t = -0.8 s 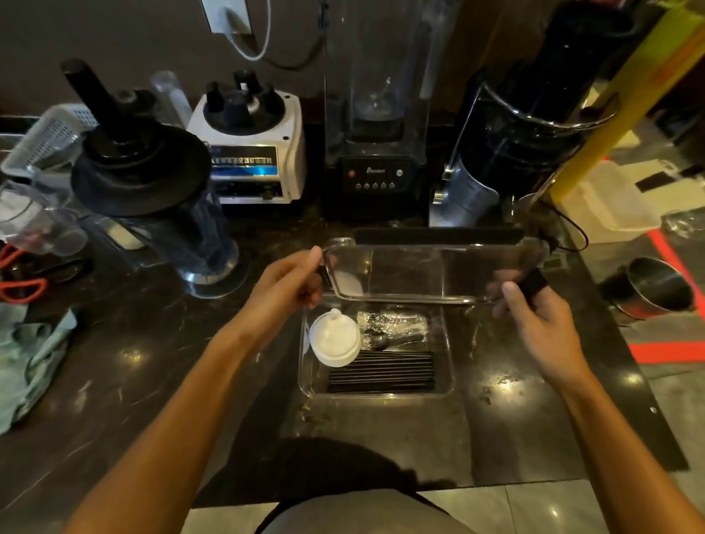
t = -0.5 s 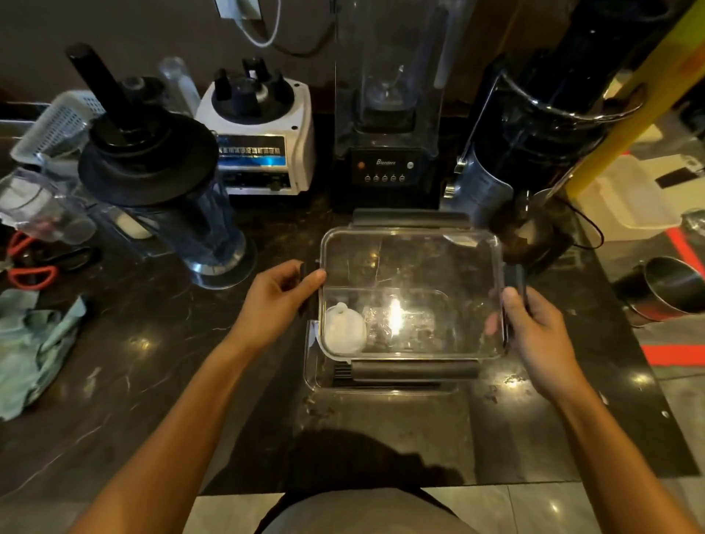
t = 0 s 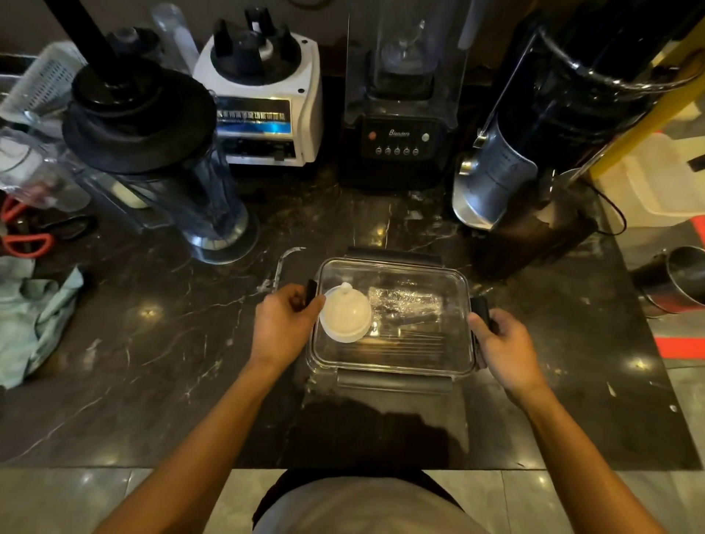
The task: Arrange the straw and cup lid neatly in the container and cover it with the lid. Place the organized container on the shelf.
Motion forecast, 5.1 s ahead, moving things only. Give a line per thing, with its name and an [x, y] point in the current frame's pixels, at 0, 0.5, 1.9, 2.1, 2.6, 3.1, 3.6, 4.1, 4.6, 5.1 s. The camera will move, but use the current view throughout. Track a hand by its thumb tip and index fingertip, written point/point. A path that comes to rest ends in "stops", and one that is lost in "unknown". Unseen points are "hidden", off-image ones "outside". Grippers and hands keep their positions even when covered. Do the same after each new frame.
clear container lid with black latches: [393, 317] [391, 320] [389, 319] [388, 319] [386, 321] [391, 320] [388, 319] [402, 276] [460, 159] outside
clear rectangular container with straws and cup lids: [391, 327] [391, 327] [391, 327] [391, 327] [391, 327] [391, 327] [388, 325] [402, 289] [456, 201] outside
left hand: [322, 295]/[317, 306] [317, 303]/[314, 311] [318, 305]/[319, 306] [359, 293]/[354, 263] [396, 295]/[390, 256] [357, 295]/[332, 256] [332, 350]/[329, 332] [337, 298]/[328, 285] [350, 188]/[354, 184] outside
right hand: [472, 313]/[470, 329] [473, 315]/[463, 333] [471, 311]/[461, 332] [411, 363]/[448, 311] [412, 384]/[447, 323] [450, 351]/[474, 323] [454, 348]/[441, 340] [483, 310]/[467, 303] [584, 213]/[547, 216] outside

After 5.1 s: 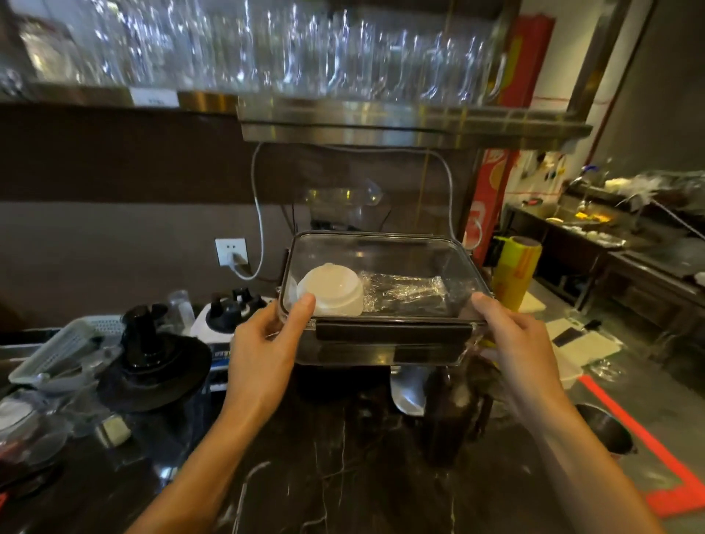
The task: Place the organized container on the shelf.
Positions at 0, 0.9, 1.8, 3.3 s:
clear container lid with black latches: [383, 276] [468, 68] outside [480, 38]
clear rectangular container with straws and cup lids: [383, 309] [461, 139] [500, 42] [474, 73]
left hand: [306, 298]/[319, 299] [357, 80]/[347, 165] outside/[416, 42] [437, 60]/[400, 47]
right hand: [477, 290]/[453, 308] [639, 78]/[569, 108] outside/[560, 25] [541, 63]/[535, 61]

